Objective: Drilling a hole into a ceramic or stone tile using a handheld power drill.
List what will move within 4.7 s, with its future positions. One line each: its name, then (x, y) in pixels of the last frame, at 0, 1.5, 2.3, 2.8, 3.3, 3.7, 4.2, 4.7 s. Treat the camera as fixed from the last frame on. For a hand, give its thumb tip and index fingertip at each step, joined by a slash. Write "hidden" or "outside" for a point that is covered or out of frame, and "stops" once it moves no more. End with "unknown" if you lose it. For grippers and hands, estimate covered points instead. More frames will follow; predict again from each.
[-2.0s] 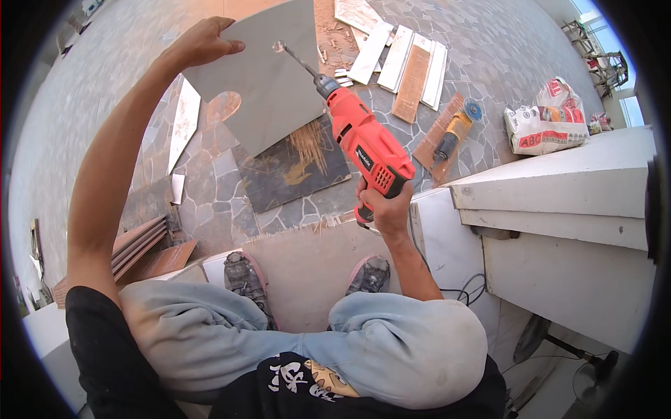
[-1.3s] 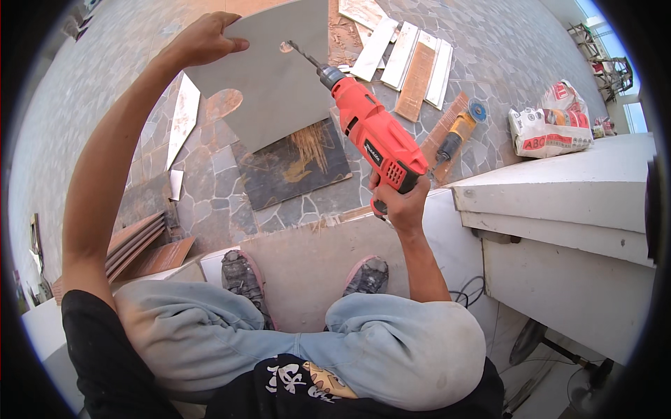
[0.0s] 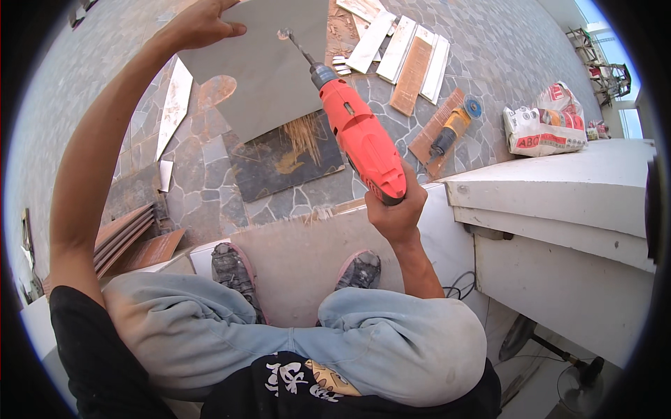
red corded power drill: (360, 136) (362, 132) (353, 138) (356, 136) (344, 136) (353, 132) (356, 131) (342, 149)
right hand: (376, 185)/(388, 155) (378, 179)/(397, 148) (354, 196)/(358, 174) (370, 183)/(382, 154) (345, 192)/(352, 168) (353, 190)/(357, 173) (353, 190)/(357, 168) (332, 206)/(333, 177)

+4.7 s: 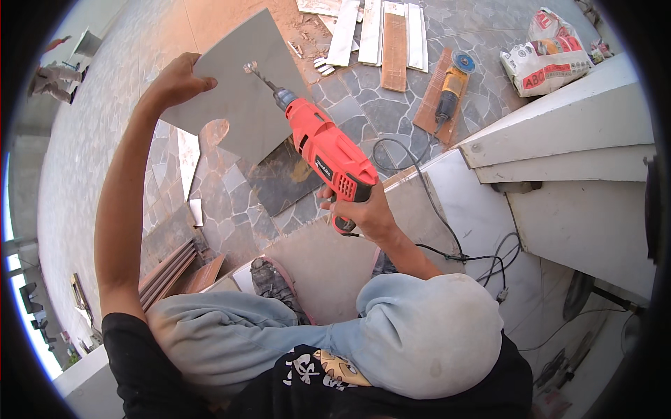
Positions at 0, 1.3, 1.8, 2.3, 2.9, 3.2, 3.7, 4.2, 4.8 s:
red corded power drill: (327, 147) (343, 141) (349, 140) (351, 137) (394, 134) (352, 145) (349, 133) (338, 141) (383, 131)
right hand: (333, 201)/(328, 174) (359, 207)/(346, 184) (361, 207)/(350, 188) (363, 207)/(353, 185) (401, 203)/(385, 156) (367, 209)/(351, 178) (361, 195)/(353, 180) (356, 188)/(363, 144) (401, 190)/(405, 144)

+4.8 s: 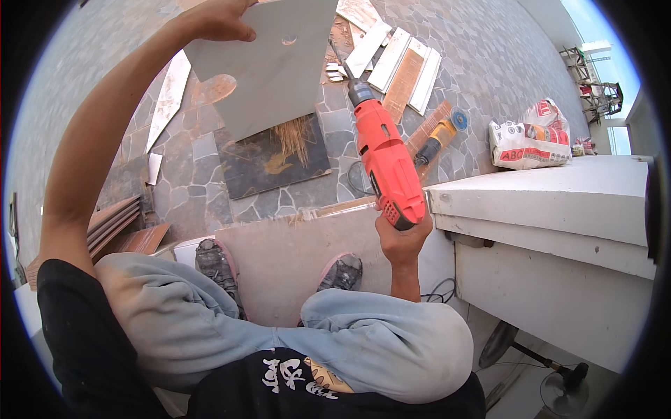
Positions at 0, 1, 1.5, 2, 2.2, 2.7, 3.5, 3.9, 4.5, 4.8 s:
red corded power drill: (386, 157) (358, 145) (356, 145) (364, 140) (362, 145) (363, 138) (350, 148) (355, 149) (357, 145) (364, 144)
left hand: (245, 32)/(248, 13) (250, 38)/(249, 20) (251, 38)/(248, 20) (249, 41)/(247, 21) (261, 38)/(270, 15) (250, 38)/(250, 21) (257, 36)/(266, 17) (248, 36)/(250, 16) (250, 35)/(253, 15) (253, 37)/(254, 18)
right hand: (382, 215)/(401, 175) (366, 188)/(384, 155) (370, 193)/(388, 150) (379, 188)/(397, 147) (369, 191)/(388, 154) (385, 185)/(396, 143) (346, 206)/(349, 185) (345, 210)/(342, 197) (374, 194)/(394, 152) (381, 192)/(397, 147)

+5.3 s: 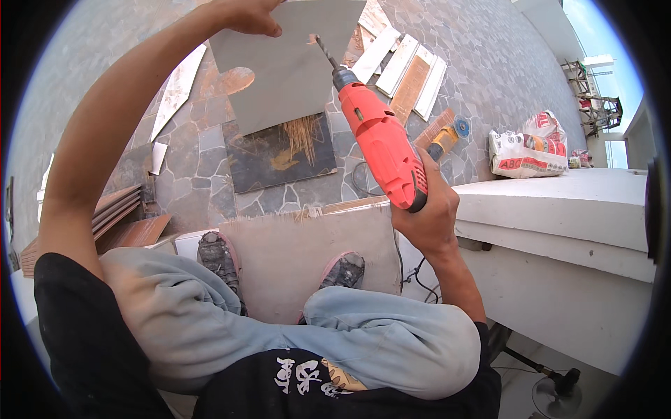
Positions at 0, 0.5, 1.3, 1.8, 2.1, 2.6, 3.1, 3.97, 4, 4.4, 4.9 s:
red corded power drill: (381, 141) (370, 144) (360, 150) (373, 143) (365, 141) (357, 144) (351, 141) (368, 135) (366, 135) (353, 140) (353, 135)
right hand: (400, 192)/(415, 146) (387, 194)/(402, 148) (369, 194)/(388, 157) (381, 184)/(398, 152) (376, 181)/(388, 152) (356, 198)/(365, 171) (346, 190)/(352, 174) (367, 185)/(376, 160) (367, 186)/(376, 161) (354, 184)/(369, 158) (347, 191)/(357, 166)

